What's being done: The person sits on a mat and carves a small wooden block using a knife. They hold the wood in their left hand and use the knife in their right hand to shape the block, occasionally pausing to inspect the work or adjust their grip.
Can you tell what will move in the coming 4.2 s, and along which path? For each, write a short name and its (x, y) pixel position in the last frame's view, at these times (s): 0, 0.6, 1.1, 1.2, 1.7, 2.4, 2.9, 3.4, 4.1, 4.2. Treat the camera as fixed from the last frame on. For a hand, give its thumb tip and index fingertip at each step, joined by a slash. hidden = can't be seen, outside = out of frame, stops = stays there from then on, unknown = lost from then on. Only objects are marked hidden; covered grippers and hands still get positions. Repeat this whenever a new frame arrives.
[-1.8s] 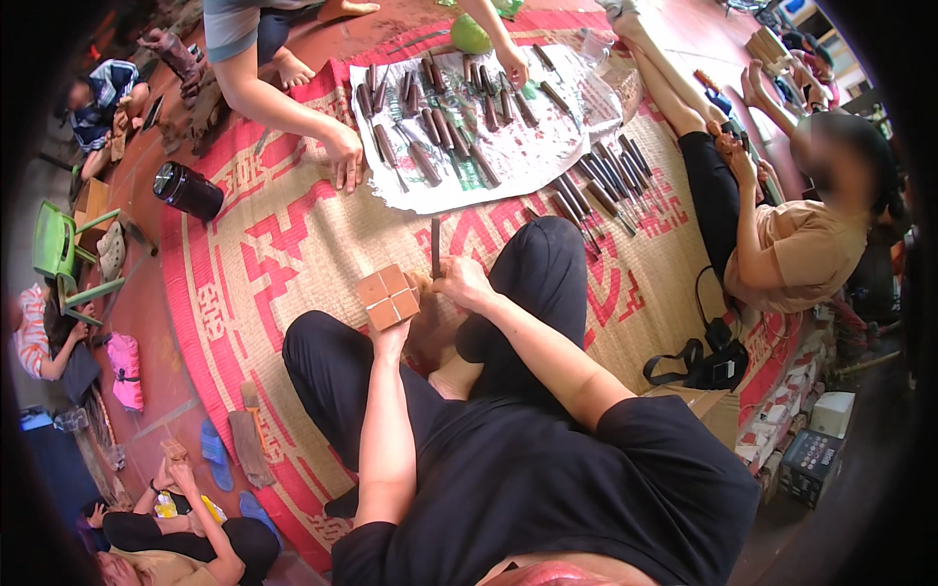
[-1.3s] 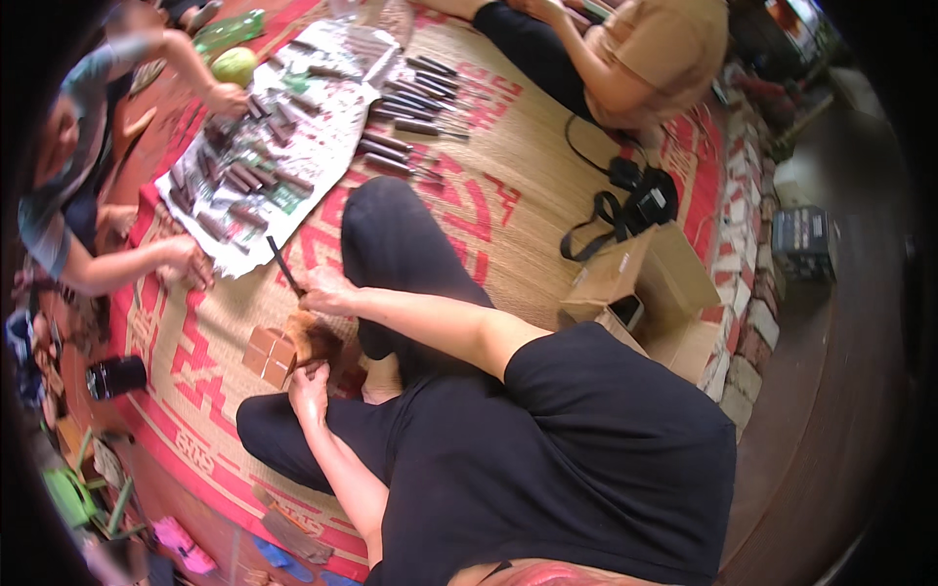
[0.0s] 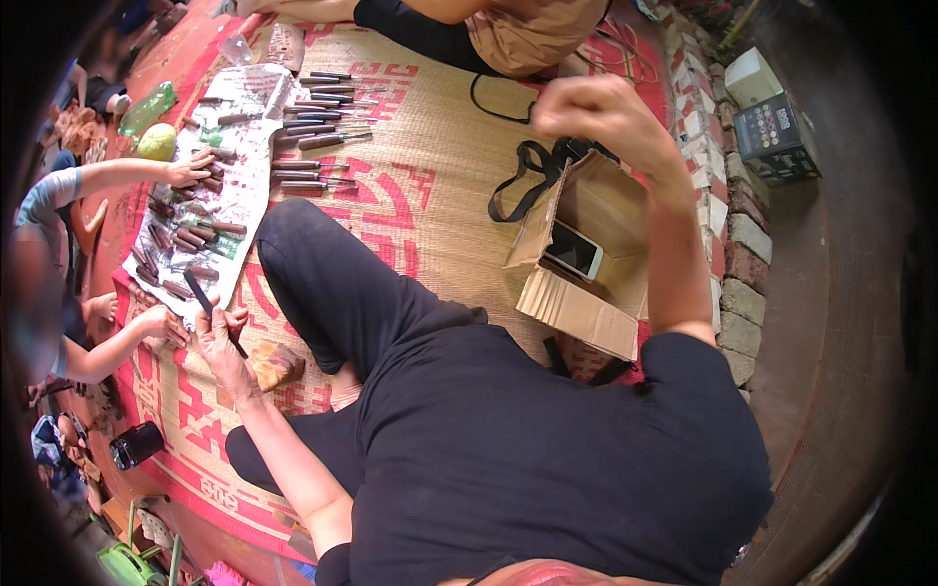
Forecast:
flat dark steel carving knife: (214, 314) (211, 310) (217, 303) (216, 305) (205, 320) (206, 319) (207, 321) (196, 332) (189, 347) (190, 348)
left hand: (215, 310)/(217, 298) (210, 306)/(213, 294) (216, 299)/(219, 288) (216, 302)/(218, 291) (207, 316)/(208, 305) (206, 314)/(210, 304) (208, 314)/(210, 304) (193, 330)/(197, 316) (189, 345)/(191, 330) (190, 348)/(192, 333)
right hand: (542, 127)/(546, 128) (554, 254)/(559, 244) (553, 251)/(551, 241) (563, 239)/(556, 228) (542, 155)/(529, 135) (548, 164)/(537, 143) (540, 165)/(532, 145) (520, 162)/(511, 143) (492, 162)/(483, 146) (472, 166)/(463, 152)

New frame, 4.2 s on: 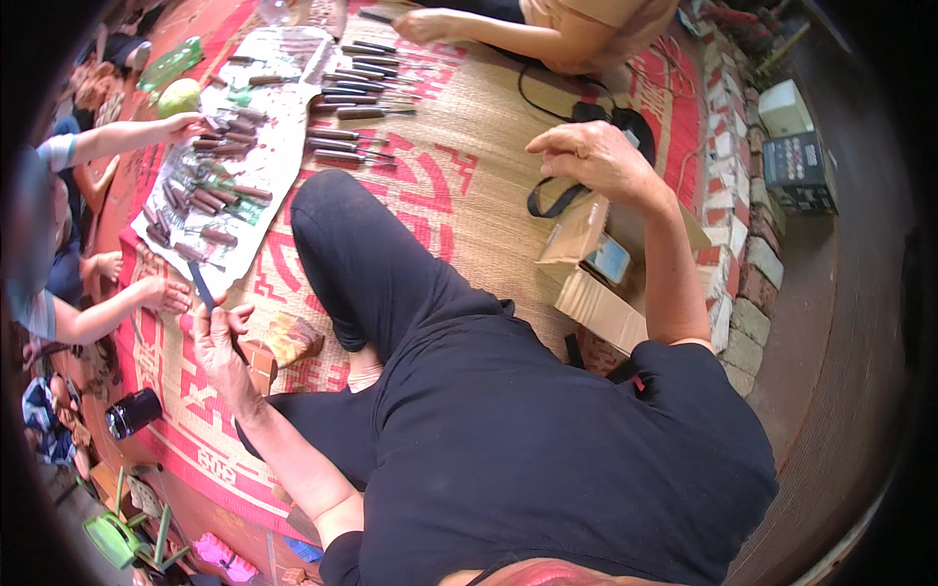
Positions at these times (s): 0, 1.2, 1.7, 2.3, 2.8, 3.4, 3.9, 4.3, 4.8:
flat dark steel carving knife: (215, 311) (246, 333) (266, 240) (432, 132) (466, 132) (465, 133) (468, 133) stops
left hand: (216, 310)/(220, 294) (248, 335)/(246, 320) (212, 386)/(198, 361) (192, 460)/(180, 436) (156, 437)/(147, 416) (134, 444)/(134, 434) (148, 420)/(146, 406) (247, 401)/(215, 355) (277, 400)/(243, 341)
right hand: (551, 165)/(541, 148) (297, 373)/(256, 338) (286, 296)/(281, 292) (420, 155)/(419, 155) (477, 140)/(477, 134) (475, 140)/(478, 131) (481, 140)/(485, 130) stops

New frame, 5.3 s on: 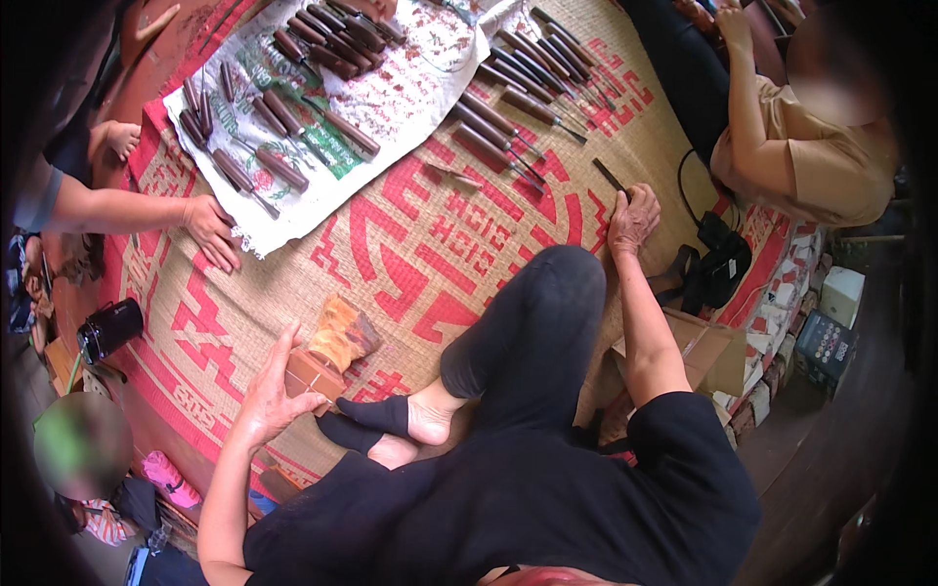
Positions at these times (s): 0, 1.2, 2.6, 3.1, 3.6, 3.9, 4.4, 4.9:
small wooden carving with square end: (330, 353) (330, 353) (330, 353) (330, 353) (310, 363) (316, 373) (330, 384) (329, 387)
flat dark steel carving knife: (616, 185) (600, 171) (365, 250) (379, 235) (377, 240) (374, 244) (369, 253) (363, 273)
left hand: (322, 402)/(291, 322) (283, 352)/(288, 272) (311, 444)/(250, 375) (339, 405)/(321, 338) (314, 417)/(277, 374) (331, 425)/(295, 395) (343, 431)/(307, 393) (348, 439)/(310, 395)
right hand: (619, 194)/(630, 188) (606, 182)/(614, 173) (354, 241)/(341, 263) (362, 245)/(353, 243) (364, 254)/(357, 254) (361, 262)/(359, 260) (363, 284)/(363, 275) (355, 304)/(353, 289)

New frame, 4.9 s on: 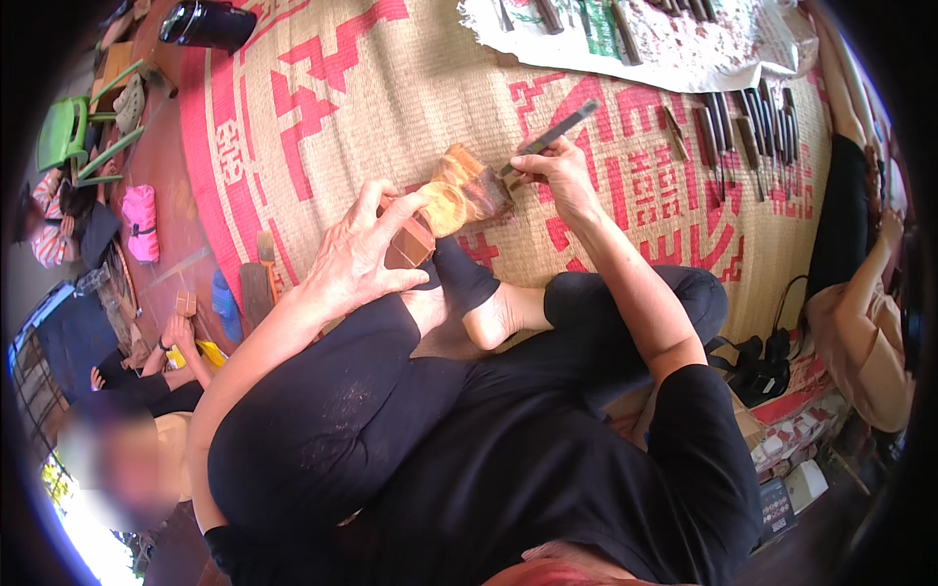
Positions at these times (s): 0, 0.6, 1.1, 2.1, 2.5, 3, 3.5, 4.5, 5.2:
flat dark steel carving knife: (548, 138) (536, 135) (529, 143) (546, 126) (543, 135) (539, 136) (543, 126) (533, 140) (535, 135)
left hand: (416, 276)/(426, 197) (412, 285)/(421, 206) (408, 291)/(419, 222) (411, 286)/(415, 216) unknown
right hand: (518, 156)/(524, 144) (505, 159)/(511, 149) (505, 159)/(511, 158) (519, 139)/(516, 142) (514, 140)/(505, 142) (524, 132)/(503, 140) (523, 130)/(508, 139) (494, 171)/(492, 167) (499, 160)/(498, 160)

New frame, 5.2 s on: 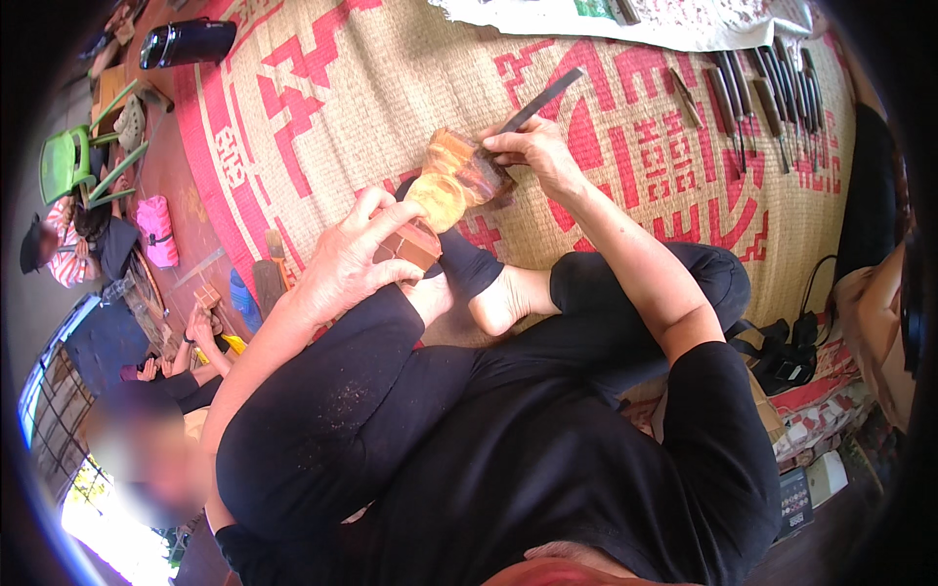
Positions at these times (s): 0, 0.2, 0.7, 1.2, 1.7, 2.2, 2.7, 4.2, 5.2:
left hand: (414, 274)/(421, 215) (413, 276)/(423, 215) (413, 268)/(417, 211) (413, 263)/(410, 200) (419, 270)/(413, 202) (417, 267)/(410, 199) (417, 268)/(410, 200) (418, 256)/(405, 192) (415, 249)/(396, 188)

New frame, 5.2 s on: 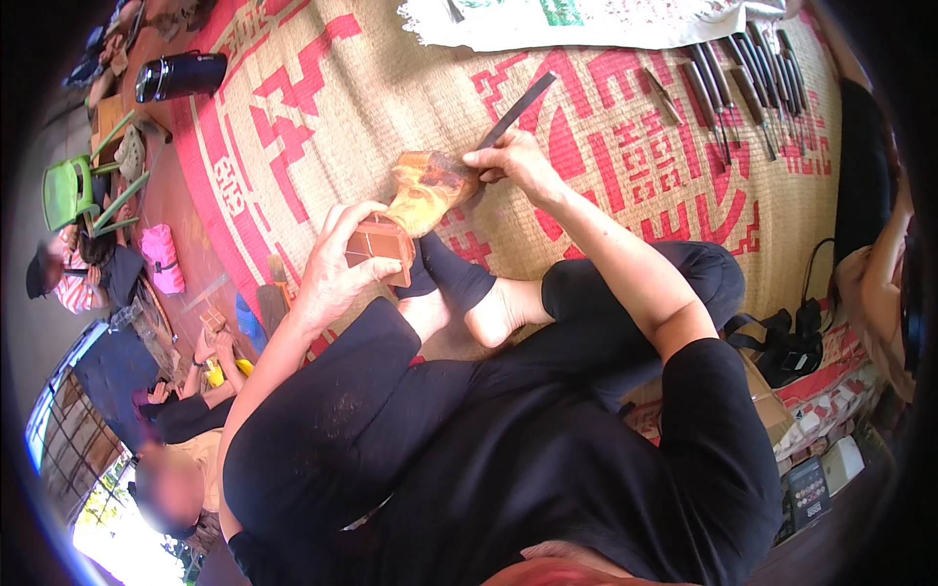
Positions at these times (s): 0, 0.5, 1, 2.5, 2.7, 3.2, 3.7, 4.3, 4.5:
small wooden carving with square end: (415, 209) (416, 213) (411, 217) (429, 223) (422, 225) (435, 222) stops
left hand: (404, 268)/(383, 211) (407, 269)/(389, 213) (405, 264)/(390, 211) (413, 279)/(409, 226) (410, 282)/(407, 228) (414, 283)/(416, 231) (414, 284)/(418, 230) unknown

